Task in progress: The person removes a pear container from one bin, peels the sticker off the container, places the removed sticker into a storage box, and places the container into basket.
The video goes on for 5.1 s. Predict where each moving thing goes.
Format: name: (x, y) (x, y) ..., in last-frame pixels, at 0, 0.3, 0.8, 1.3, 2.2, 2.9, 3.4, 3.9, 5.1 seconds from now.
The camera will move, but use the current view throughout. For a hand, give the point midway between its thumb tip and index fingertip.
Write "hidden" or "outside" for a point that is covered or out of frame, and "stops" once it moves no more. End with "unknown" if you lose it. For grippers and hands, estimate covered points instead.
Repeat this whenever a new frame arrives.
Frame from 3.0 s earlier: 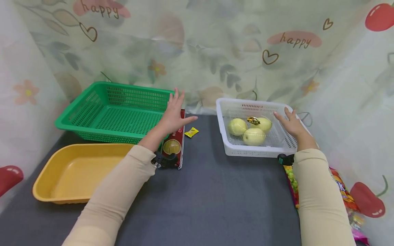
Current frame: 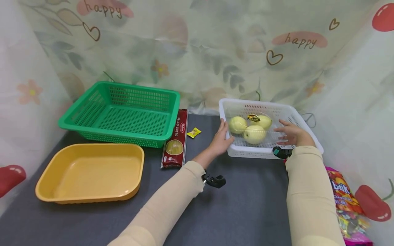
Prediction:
clear plastic container of pears: (255, 128) (255, 128) (255, 126) (254, 125) (254, 124) (257, 124) (261, 120) (267, 117) (261, 116)
black and yellow fruit sticker: (254, 118) (254, 118) (253, 116) (253, 115) (253, 115) (256, 115) (261, 112) (268, 109) (261, 106)
right hand: (274, 124) (274, 123) (276, 120) (276, 120) (278, 121) (283, 122) (290, 120) (296, 120) (292, 118)

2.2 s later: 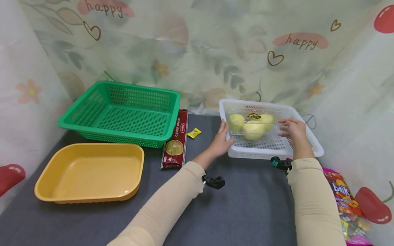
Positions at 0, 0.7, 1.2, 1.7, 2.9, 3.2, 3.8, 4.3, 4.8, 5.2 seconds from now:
clear plastic container of pears: (254, 125) (257, 124) (262, 121) (268, 118) (262, 116) (257, 118) (242, 125) (224, 140) (214, 155) (206, 167)
black and yellow fruit sticker: (254, 116) (257, 116) (262, 113) (269, 110) (262, 106) (257, 108) (243, 116) (226, 131) (215, 146) (207, 158)
right hand: (279, 122) (284, 123) (291, 121) (297, 121) (293, 119) (290, 119) (276, 131) (259, 149) (250, 166) (242, 176)

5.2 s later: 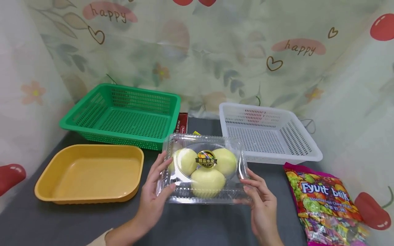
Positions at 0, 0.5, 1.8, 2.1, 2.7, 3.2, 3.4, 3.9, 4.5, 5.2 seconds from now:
clear plastic container of pears: (205, 169) (199, 180) (196, 188) stops
black and yellow fruit sticker: (206, 160) (200, 170) (197, 180) stops
left hand: (175, 169) (170, 180) (168, 188) (168, 187) (169, 187) stops
right hand: (241, 178) (233, 189) (227, 198) (227, 197) (237, 183) (241, 163) (233, 160) (212, 157) (195, 160) (193, 169)

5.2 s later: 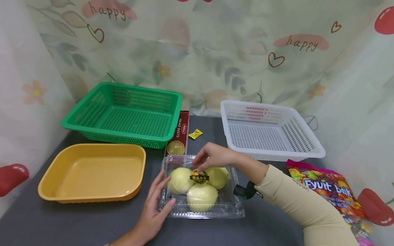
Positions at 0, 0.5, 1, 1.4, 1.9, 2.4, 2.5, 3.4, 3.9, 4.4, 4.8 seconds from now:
black and yellow fruit sticker: (199, 176) (199, 176) (199, 176) (199, 177) (200, 177) (200, 176) (200, 176) (200, 176) (200, 174) (201, 167) (198, 166)
right hand: (195, 167) (197, 167) (198, 169) (199, 169) (199, 168) (199, 167) (200, 167) (199, 166) (200, 163) (201, 157) (199, 156)

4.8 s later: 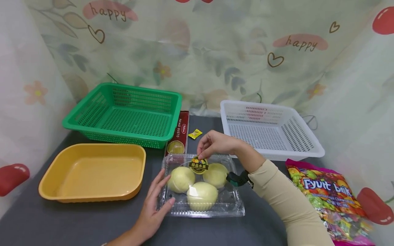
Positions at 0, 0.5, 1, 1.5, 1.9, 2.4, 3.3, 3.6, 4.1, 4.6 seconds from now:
black and yellow fruit sticker: (198, 165) (192, 161) (181, 154) (167, 149) (156, 144) (142, 143) (122, 150) (116, 156) (108, 160) (104, 166)
left hand: (174, 184) (167, 181) (152, 174) (117, 159) (77, 149) (57, 156) (64, 158) stops
right hand: (199, 156) (193, 151) (185, 145) (171, 140) (161, 135) (146, 135) (128, 141) (123, 146) (114, 150) (109, 156)

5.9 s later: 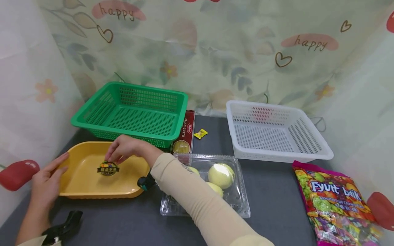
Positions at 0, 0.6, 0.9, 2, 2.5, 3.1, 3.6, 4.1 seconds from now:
left hand: (72, 156) (72, 156) (72, 156) (68, 151) (74, 149) (85, 148) (104, 149) (121, 154)
right hand: (112, 159) (114, 157) (114, 156) (126, 144) (150, 140) (166, 141) (180, 145) (193, 153)

